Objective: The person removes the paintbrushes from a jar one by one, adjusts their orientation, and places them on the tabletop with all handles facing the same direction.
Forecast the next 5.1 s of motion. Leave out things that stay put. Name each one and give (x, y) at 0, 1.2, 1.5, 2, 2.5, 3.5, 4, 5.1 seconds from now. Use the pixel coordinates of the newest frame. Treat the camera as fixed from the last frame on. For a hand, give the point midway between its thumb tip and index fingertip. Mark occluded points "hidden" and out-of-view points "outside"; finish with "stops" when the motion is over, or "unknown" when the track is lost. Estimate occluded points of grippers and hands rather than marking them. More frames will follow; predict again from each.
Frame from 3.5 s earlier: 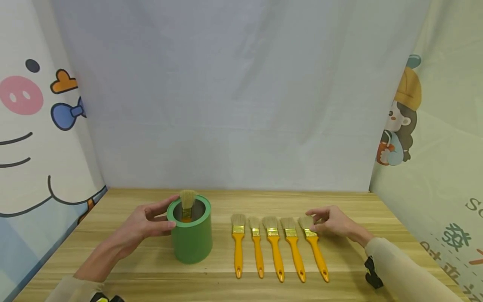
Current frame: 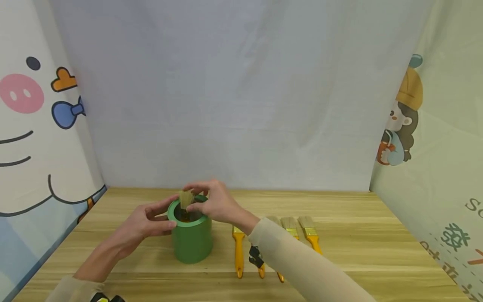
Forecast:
yellow-handled paintbrush: (186, 213) (186, 211) (189, 210) (195, 203) (198, 191) (247, 184) (286, 212) (333, 243)
right hand: (185, 198) (182, 198) (186, 191) (192, 183) (195, 169) (243, 161) (280, 187) (319, 215)

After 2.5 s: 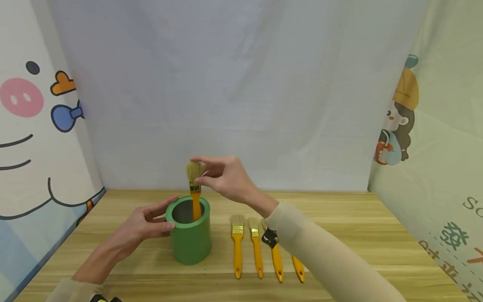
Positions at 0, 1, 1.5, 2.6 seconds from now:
yellow-handled paintbrush: (195, 192) (244, 185) (284, 213) (332, 243)
right hand: (193, 170) (241, 162) (277, 187) (317, 215)

